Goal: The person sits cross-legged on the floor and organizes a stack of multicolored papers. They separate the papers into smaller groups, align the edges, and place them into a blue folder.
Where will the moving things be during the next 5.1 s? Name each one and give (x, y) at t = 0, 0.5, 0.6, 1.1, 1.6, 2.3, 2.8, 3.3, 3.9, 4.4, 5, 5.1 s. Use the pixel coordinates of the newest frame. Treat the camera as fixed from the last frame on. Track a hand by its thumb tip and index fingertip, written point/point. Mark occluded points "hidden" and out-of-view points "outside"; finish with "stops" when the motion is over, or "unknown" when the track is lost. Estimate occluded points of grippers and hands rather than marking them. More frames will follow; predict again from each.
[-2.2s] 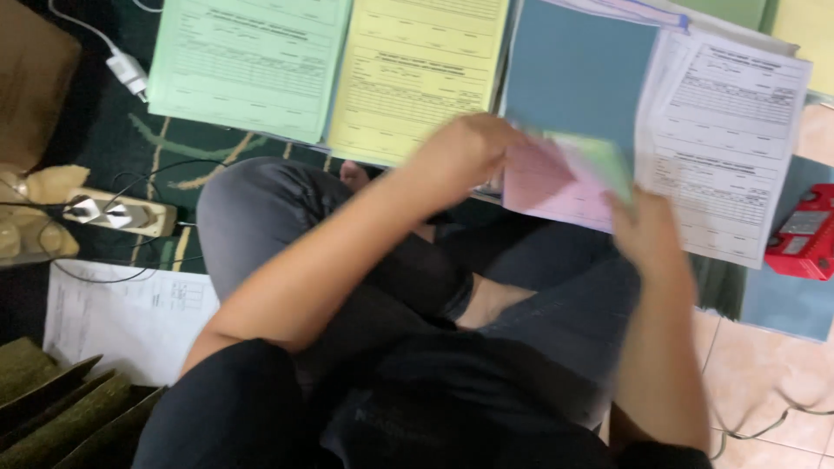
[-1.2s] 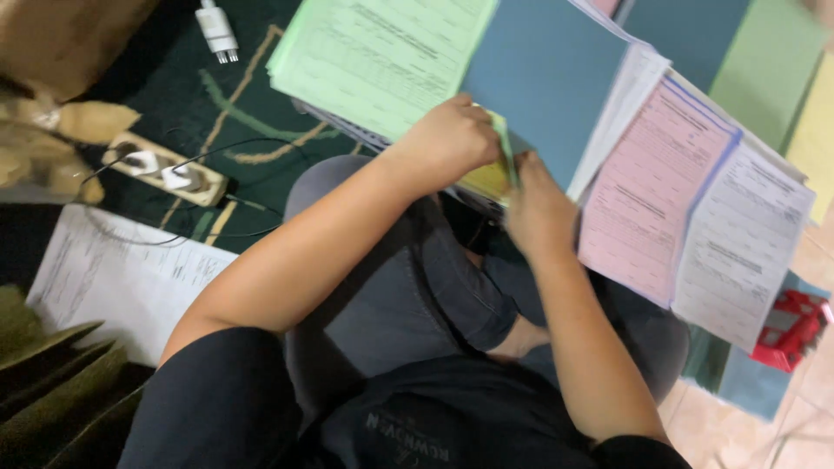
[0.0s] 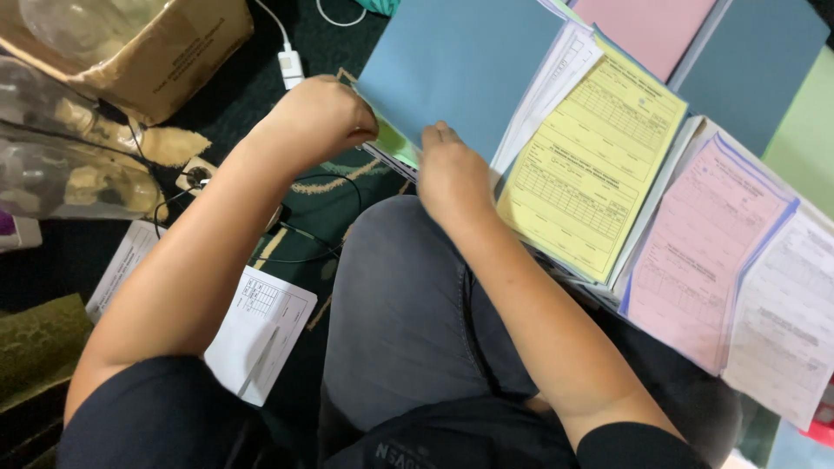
bundle of multicolored papers with blue cover: (469, 72) (643, 133) (742, 217) (809, 327) (810, 334) (833, 300) (724, 254) (727, 248) (771, 172) (606, 150) (636, 65) (553, 31)
left hand: (366, 131)/(362, 139) (733, 231)/(783, 239) (773, 306)/(804, 314) (723, 381)/(717, 368) (725, 373)/(721, 372) (632, 330)/(629, 306) (628, 311)/(628, 308) (647, 310)/(642, 308) (515, 240)/(508, 210) (514, 215)/(504, 219) (389, 165)/(383, 126) (386, 160)/(362, 133)
right hand: (422, 156)/(429, 140) (790, 192)/(814, 192) outside (803, 396)/(792, 374) (775, 395)/(773, 373) outside (690, 333)/(685, 312) (678, 328)/(676, 307) (784, 260)/(779, 222) (576, 239)/(567, 220) (661, 82)/(657, 67) (576, 92)/(547, 62)

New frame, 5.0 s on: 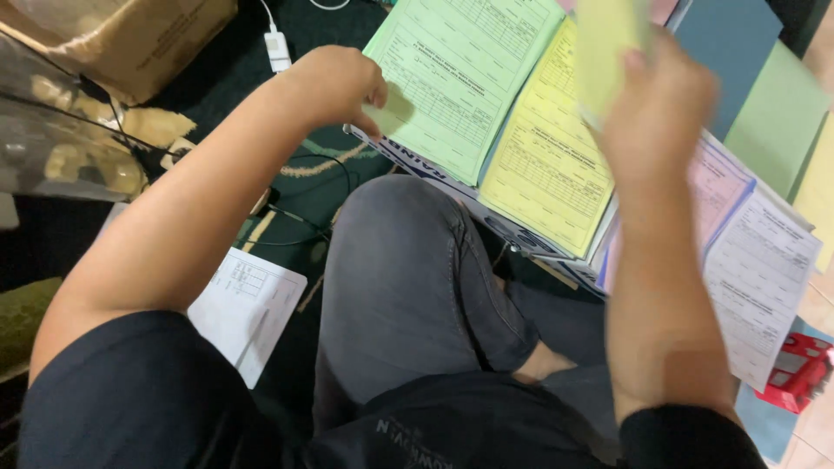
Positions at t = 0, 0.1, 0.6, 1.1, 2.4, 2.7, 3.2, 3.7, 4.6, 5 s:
bundle of multicolored papers with blue cover: (612, 46) (539, 13) (460, 65) (591, 131) (769, 286) (772, 283) (760, 276) (679, 214) (700, 218) (686, 222)
left hand: (382, 142)/(375, 104) (379, 137)/(356, 110) (362, 115)/(360, 121) (670, 258)/(684, 248) (691, 353)/(684, 337) (694, 343)/(679, 334) (646, 309)/(643, 296) (591, 289)/(589, 278) (609, 288)/(604, 281) (615, 269)/(615, 257)
right hand: (634, 62)/(631, 48) (559, 72)/(533, 43) (429, 139)/(427, 128) (695, 204)/(700, 192) (742, 359)/(733, 339) (739, 362)/(739, 339) (772, 354)/(775, 359) (680, 297)/(662, 273) (668, 311)/(671, 289) (661, 294)/(656, 310)

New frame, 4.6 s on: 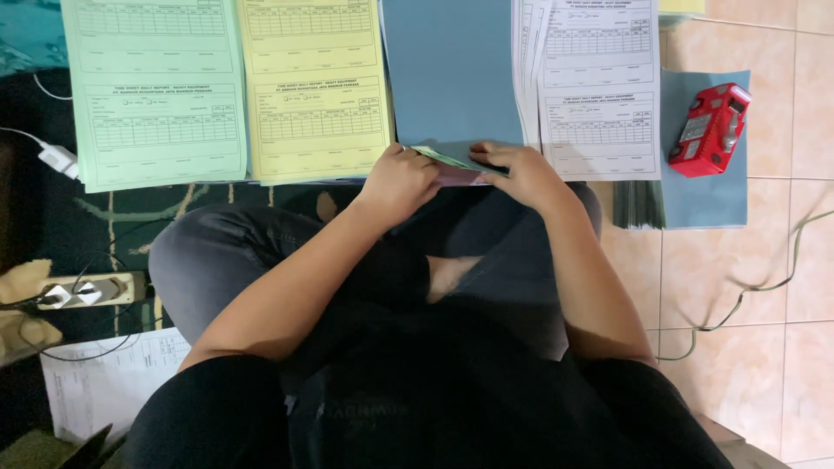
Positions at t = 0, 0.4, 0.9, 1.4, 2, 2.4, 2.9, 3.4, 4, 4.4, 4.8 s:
left hand: (437, 181)/(430, 178) (424, 164)/(422, 152) (428, 164)/(418, 140) (410, 158)/(414, 143) (413, 158)/(422, 145) (427, 168)/(431, 165) (437, 193)/(429, 184) (424, 180)/(420, 187) (434, 171)/(439, 167) (429, 155)/(422, 154) (430, 159)/(423, 155)
right hand: (471, 177)/(472, 152) (486, 157)/(498, 171) (490, 153)/(504, 170) (489, 155)/(503, 171) (487, 155)/(507, 175) (485, 156)/(503, 173) (485, 158)/(502, 172) (480, 165)/(491, 160) (476, 172)/(488, 149) (483, 166)/(497, 148) (483, 165)/(500, 147)

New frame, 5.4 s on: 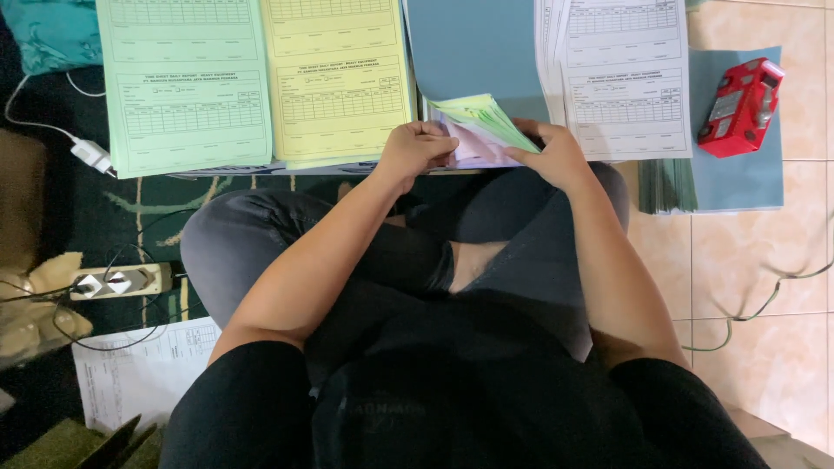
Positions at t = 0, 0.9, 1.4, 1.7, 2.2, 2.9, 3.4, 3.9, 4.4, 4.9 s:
left hand: (461, 141)/(444, 136) (484, 170)/(478, 155) (466, 162)/(461, 160) (472, 138)/(477, 136) (475, 138)/(477, 121) (475, 136)/(479, 124) (475, 140)/(484, 129) (477, 152)/(474, 148) (471, 150)/(478, 127) (472, 132)/(478, 127)

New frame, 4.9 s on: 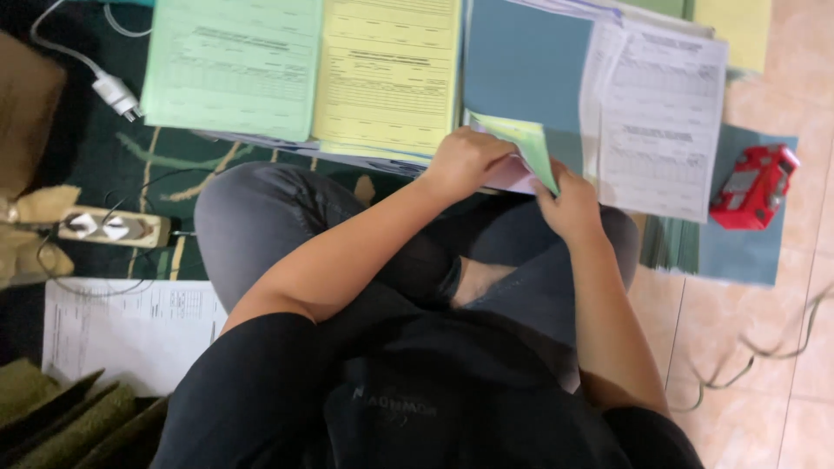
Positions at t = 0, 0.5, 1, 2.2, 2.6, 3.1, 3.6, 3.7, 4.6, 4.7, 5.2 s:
bundle of multicolored papers with blue cover: (532, 81) (592, 12) (390, 26) (383, 37) (366, 17) outside (227, 20) (231, 22) (679, 96) (724, 103) (679, 123)
left hand: (509, 155)/(516, 152) (367, 152)/(350, 125) (358, 139)/(352, 131) (352, 141)/(352, 131) (341, 98)/(350, 95) (205, 137)/(189, 107) (196, 132)/(181, 125) (188, 127)/(184, 123) (630, 182)/(623, 183) (640, 201)/(628, 191) (623, 194)/(609, 196)
right hand: (531, 181)/(543, 158) (619, 76)/(626, 72) (405, 108)/(401, 102) (389, 136)/(394, 127) (393, 120)/(413, 120) (308, 9)/outside (238, 97)/(245, 100) (239, 99)/(246, 105) unknown

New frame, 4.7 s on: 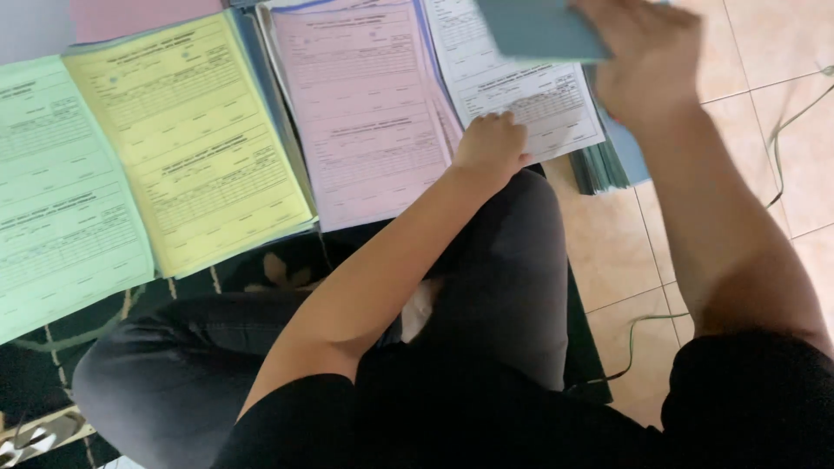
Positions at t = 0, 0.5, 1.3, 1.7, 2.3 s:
bundle of multicolored papers with blue cover: (541, 26) (522, 58) (361, 74) (327, 107) (132, 112)
left hand: (522, 157)/(506, 151) (507, 153)/(495, 162) (336, 230)/(350, 195) (316, 210)/(311, 218) (215, 248)/(195, 251)
right hand: (621, 67)/(566, 26) (555, 137)/(540, 128) (414, 150)/(386, 135) (375, 203)/(372, 175) (222, 176)/(194, 167)

